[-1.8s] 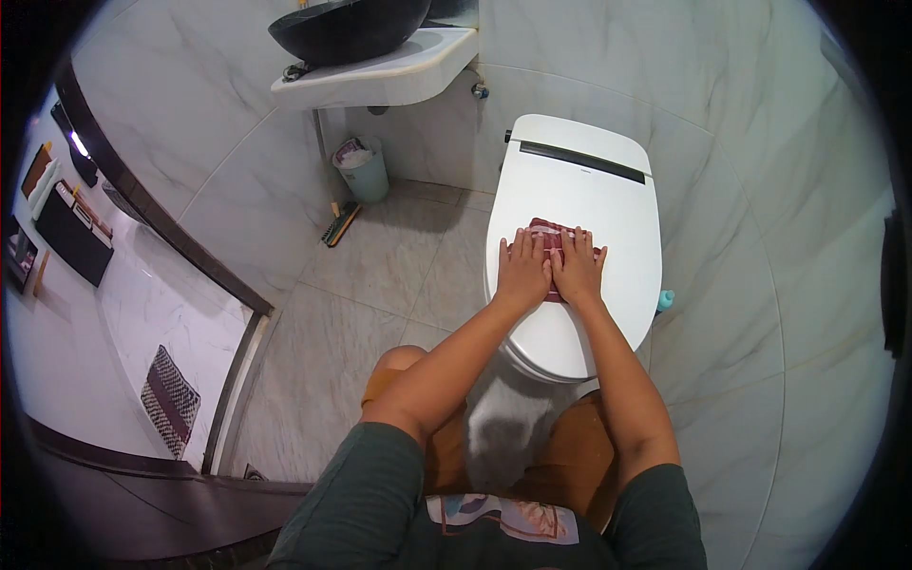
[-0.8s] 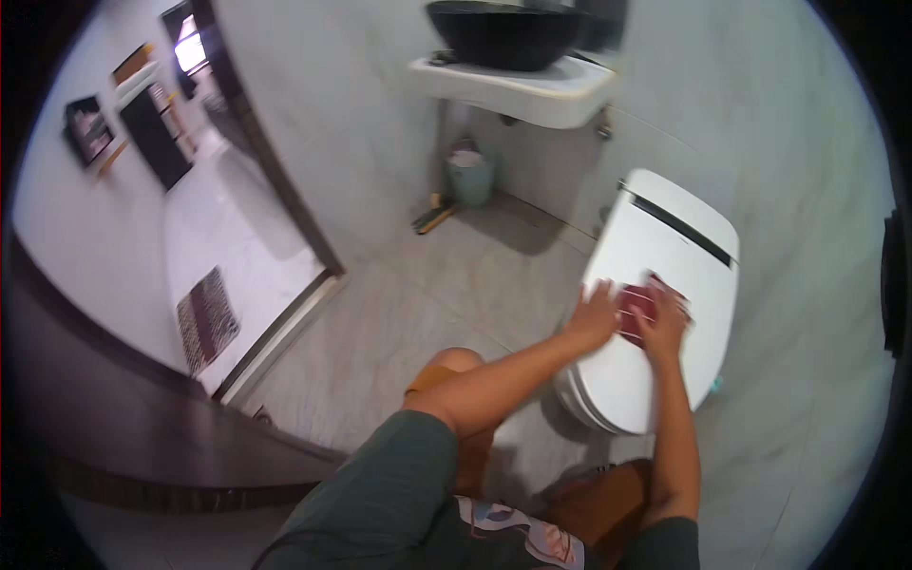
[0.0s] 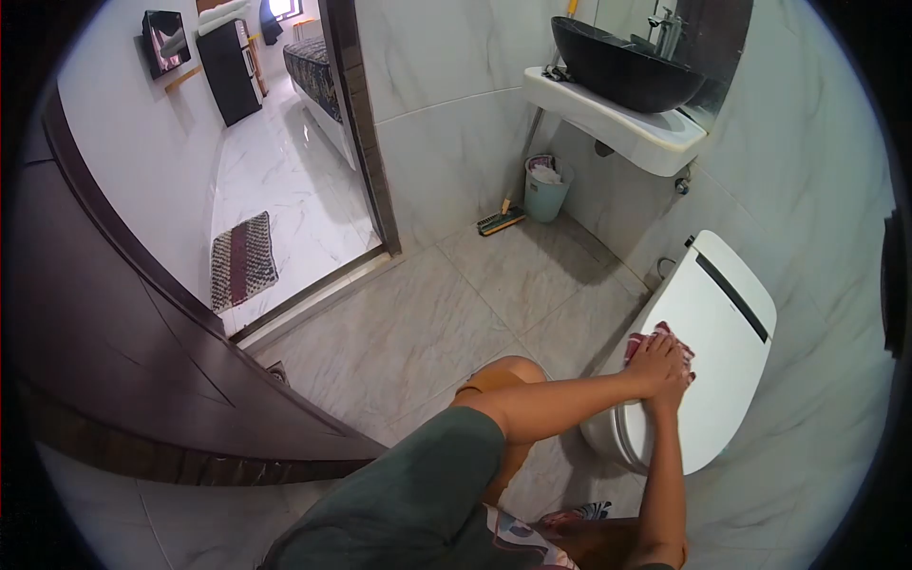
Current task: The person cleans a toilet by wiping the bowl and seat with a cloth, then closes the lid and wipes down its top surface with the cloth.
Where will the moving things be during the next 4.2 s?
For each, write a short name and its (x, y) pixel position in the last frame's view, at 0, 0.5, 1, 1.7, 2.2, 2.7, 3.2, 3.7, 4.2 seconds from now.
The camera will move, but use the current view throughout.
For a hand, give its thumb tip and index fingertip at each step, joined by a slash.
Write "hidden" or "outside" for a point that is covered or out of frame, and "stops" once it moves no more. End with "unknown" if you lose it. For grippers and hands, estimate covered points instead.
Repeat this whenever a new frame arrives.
maroon cloth with white stripes: (658, 351) (728, 374) (694, 313) (683, 330) (729, 329) (684, 301) (691, 260) (734, 345) (662, 401)
left hand: (680, 377)/(677, 348) (673, 378)/(667, 349) (681, 348)/(667, 319) (690, 357)/(686, 322) (679, 336)/(663, 308) (666, 372)/(664, 338) (667, 359)/(664, 328) (679, 352)/(673, 327) (665, 338)/(654, 318)
right hand: (663, 369)/(678, 351) (723, 364)/(739, 361) (686, 305)/(704, 296) (664, 343)/(681, 320) (721, 315)/(737, 312) (670, 299)/(689, 283) (675, 253)/(693, 242) (720, 335)/(737, 329) (643, 406)/(670, 381)

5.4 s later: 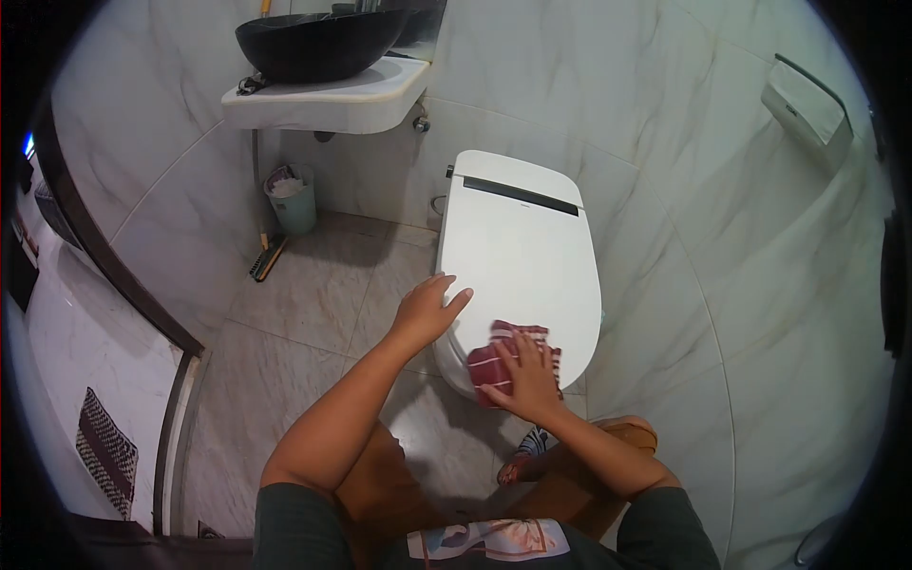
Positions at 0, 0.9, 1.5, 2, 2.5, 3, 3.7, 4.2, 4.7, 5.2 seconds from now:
maroon cloth with white stripes: (512, 363) (528, 373) (463, 313) (581, 305) (511, 355) (589, 304) (557, 323) (547, 333) (572, 331) (518, 320)
left hand: (467, 294)/(450, 278) (482, 311)/(468, 292) (494, 304)/(485, 291) (481, 318)/(471, 300) (509, 326)/(504, 309) (514, 346)/(512, 323) (539, 349)/(541, 329) (521, 334)/(523, 310) (556, 335)/(545, 295) (518, 322)/(508, 292)
right hand: (489, 385)/(502, 340) (515, 408)/(508, 368) (437, 339)/(440, 301) (567, 303)/(585, 287) (488, 364)/(501, 325) (581, 298)/(601, 285) (529, 331)/(540, 302) (536, 322)/(547, 299) (584, 305)/(583, 300) (529, 309)/(536, 284)

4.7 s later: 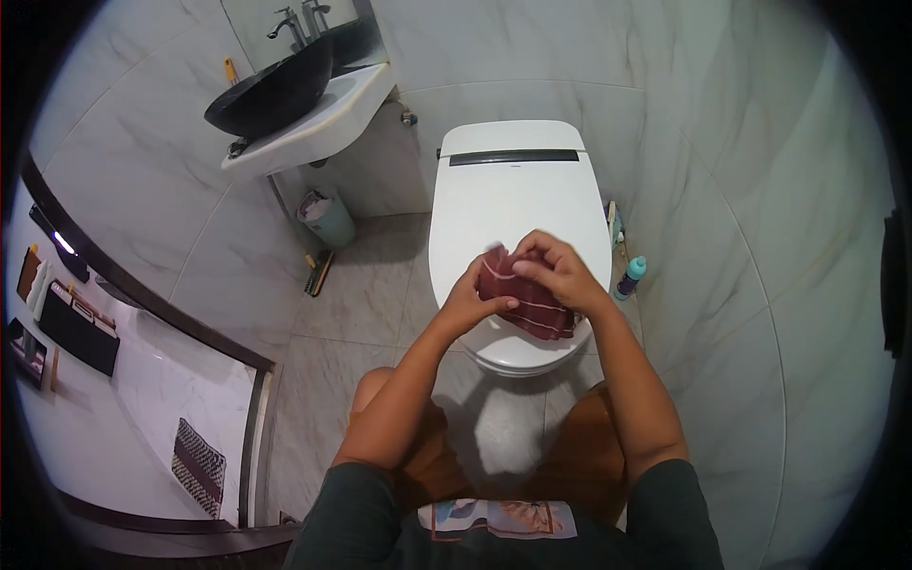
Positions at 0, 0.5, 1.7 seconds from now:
maroon cloth with white stripes: (527, 294) (502, 287) (500, 141)
left hand: (516, 300)/(503, 258) (502, 289)/(488, 260) (502, 140)/(497, 135)
right hand: (520, 264)/(522, 258) (512, 274)/(515, 246) (500, 130)/(509, 118)

